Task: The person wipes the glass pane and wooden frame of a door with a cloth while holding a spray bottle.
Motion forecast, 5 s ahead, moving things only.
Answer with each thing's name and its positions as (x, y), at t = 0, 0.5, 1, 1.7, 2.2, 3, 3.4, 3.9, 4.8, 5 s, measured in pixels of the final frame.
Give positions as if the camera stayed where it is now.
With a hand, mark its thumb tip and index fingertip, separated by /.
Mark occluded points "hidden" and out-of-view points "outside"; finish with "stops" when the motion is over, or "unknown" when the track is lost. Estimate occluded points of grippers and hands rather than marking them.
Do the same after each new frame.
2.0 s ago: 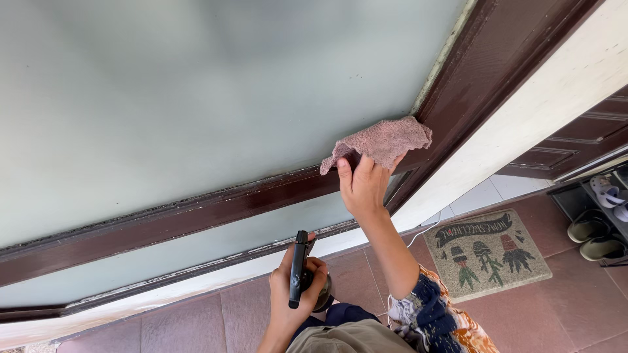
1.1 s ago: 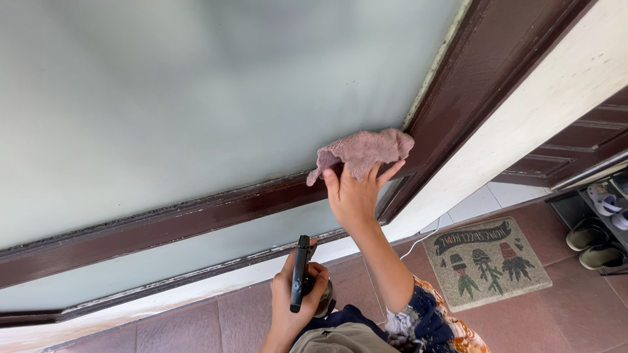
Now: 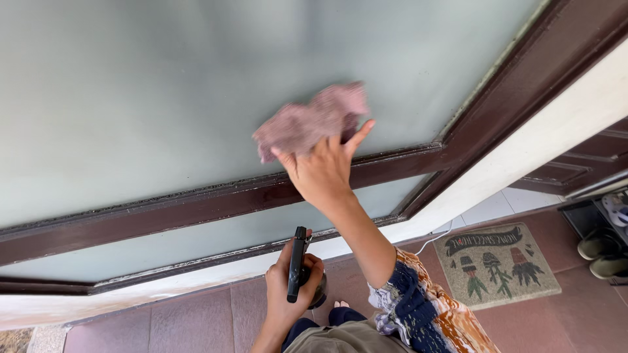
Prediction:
pink cloth: (312, 121) (430, 98) (384, 125) (255, 150) (331, 119) (237, 144) (292, 144) (220, 154) (296, 137) (246, 134)
dark spray bottle: (305, 275) (289, 286) (263, 263) (217, 258) (178, 273) (110, 302) (101, 305) (98, 305) (87, 312) (89, 313)
left hand: (317, 265)/(307, 232) (301, 280)/(295, 243) (276, 257)/(270, 218) (232, 245)/(224, 221) (195, 260)/(186, 241) (128, 289)/(112, 252) (119, 290)/(103, 252) (118, 290)/(103, 254) (107, 294)/(88, 260) (108, 298)/(92, 263)
right hand: (282, 157)/(310, 161) (378, 111)/(412, 100) (349, 131)/(383, 113) (219, 184)/(246, 181) (274, 124)/(312, 118) (176, 168)/(207, 182) (246, 160)/(274, 161) (184, 178)/(208, 157) (253, 157)/(270, 146) (193, 153)/(222, 155)

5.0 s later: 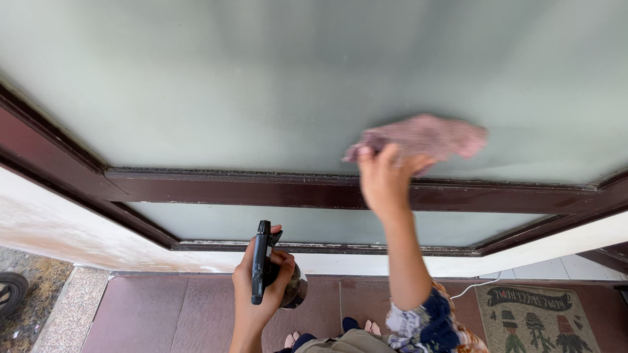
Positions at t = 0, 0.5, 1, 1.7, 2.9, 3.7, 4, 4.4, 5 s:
pink cloth: (418, 138) (414, 151) (404, 145) (302, 129) (394, 148) (310, 137) (396, 128) (239, 125) (259, 121)
dark spray bottle: (274, 271) (288, 264) (275, 270) (265, 273) (267, 282) (200, 265) (179, 264) (155, 264) (132, 270)
left hand: (288, 262)/(277, 227) (302, 255)/(293, 221) (289, 260)/(279, 224) (279, 262)/(265, 229) (282, 269)/(268, 235) (216, 255)/(207, 221) (195, 257)/(190, 220) (171, 254)/(165, 218) (147, 262)/(142, 226)
right hand: (363, 146)/(381, 153) (382, 164)/(393, 177) (363, 172)/(389, 188) (275, 162)/(302, 157) (352, 165)/(383, 154) (274, 158)/(303, 146) (347, 129)/(399, 124) (196, 156)/(231, 142) (197, 144)/(239, 141)

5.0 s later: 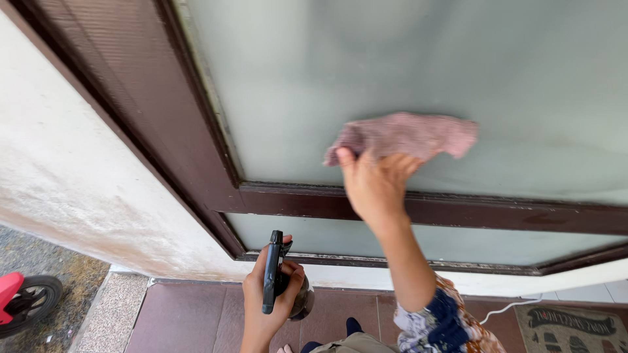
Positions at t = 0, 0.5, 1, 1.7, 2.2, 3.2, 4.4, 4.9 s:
pink cloth: (402, 136) (376, 152) (303, 131) (347, 117) (371, 134) (308, 93) (289, 145) (418, 102)
dark spray bottle: (284, 280) (262, 282) (254, 281) (248, 284) (243, 288) (223, 294) (261, 286) (278, 285)
left hand: (295, 274)/(288, 237) (275, 274)/(266, 237) (270, 272)/(259, 237) (263, 273)/(252, 239) (259, 278)/(249, 241) (237, 285)/(227, 246) (275, 277)/(266, 241) (294, 276)/(284, 239)
right hand: (339, 157)/(368, 154) (333, 170)/(362, 142) (271, 160)/(288, 143) (310, 144)/(323, 101) (333, 148)/(358, 125) (253, 114)/(270, 69) (265, 173)/(256, 153) (355, 118)/(395, 73)

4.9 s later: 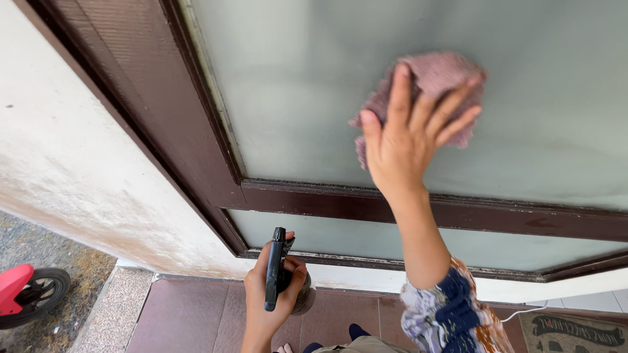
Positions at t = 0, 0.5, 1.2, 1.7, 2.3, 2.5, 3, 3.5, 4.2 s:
pink cloth: (424, 100) (370, 144) (371, 90) (517, 104) (433, 145) (510, 153) (552, 96) outside (616, 152)
dark spray bottle: (285, 277) (292, 276) (308, 273) (333, 277) (378, 277) (394, 277) (437, 280) (470, 282) (511, 287)
left hand: (300, 269)/(291, 233) (307, 268)/(299, 232) (322, 263)/(314, 228) (350, 268)/(341, 233) (392, 269)/(384, 234) (407, 268)/(399, 232) (452, 272)/(441, 234) (487, 276)/(478, 237) (528, 281)/(520, 243)
right hand: (362, 115)/(402, 71) (329, 170)/(335, 143) (316, 125)/(319, 86) (449, 117)/(501, 74) (390, 170)/(396, 144) (453, 170)/(475, 138) (466, 130)/(512, 86) (568, 156)/(621, 116) (542, 172)/(579, 135)

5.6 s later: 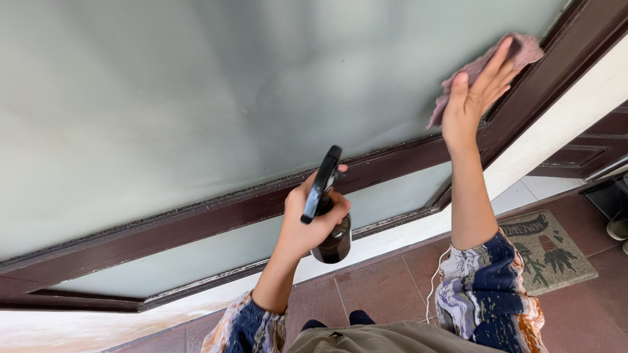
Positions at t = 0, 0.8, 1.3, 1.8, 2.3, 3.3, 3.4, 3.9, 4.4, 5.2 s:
pink cloth: (485, 75) (441, 82) (422, 103) (340, 94) (369, 112) (316, 122) (305, 123) (334, 122) (231, 125) (208, 131)
dark spray bottle: (327, 211) (332, 220) (304, 231) (260, 245) (217, 276) (173, 283) (172, 287) (201, 283) (153, 316) (84, 347)
left hand: (345, 205)/(343, 168) (353, 216)/(351, 176) (322, 230)/(321, 188) (280, 237)/(272, 198) (235, 267)/(222, 227) (190, 273)/(173, 232) (191, 275)/(172, 234) (217, 273)/(200, 232) (169, 301)/(144, 266) (98, 331)/(75, 297)
right hand: (464, 74)/(508, 49) (403, 92)/(456, 55) (387, 114)/(425, 81) (294, 117)/(333, 73) (342, 109)/(391, 86) (274, 134)/(327, 100) (256, 136)/(311, 98) (295, 149)/(334, 101) (191, 159)/(211, 105) (165, 142)/(201, 103)

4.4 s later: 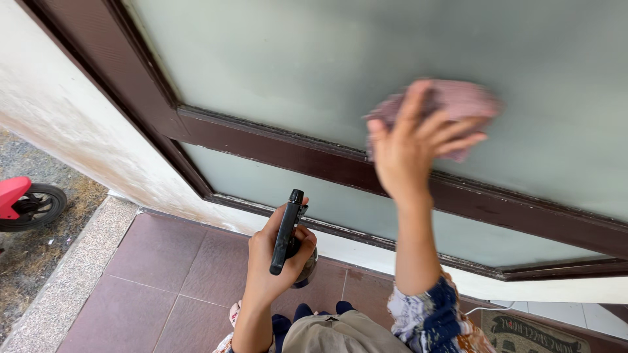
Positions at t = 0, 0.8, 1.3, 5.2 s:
pink cloth: (432, 116) (417, 112) (340, 124) outside
dark spray bottle: (293, 244) (235, 235) (204, 228) (48, 207)
left hand: (310, 240)/(304, 199) (250, 230)/(243, 191) (219, 222)/(215, 182) (64, 199)/(58, 166)
right hand: (370, 125)/(427, 89) (367, 100)/(430, 84) (300, 139)/(320, 101) outside

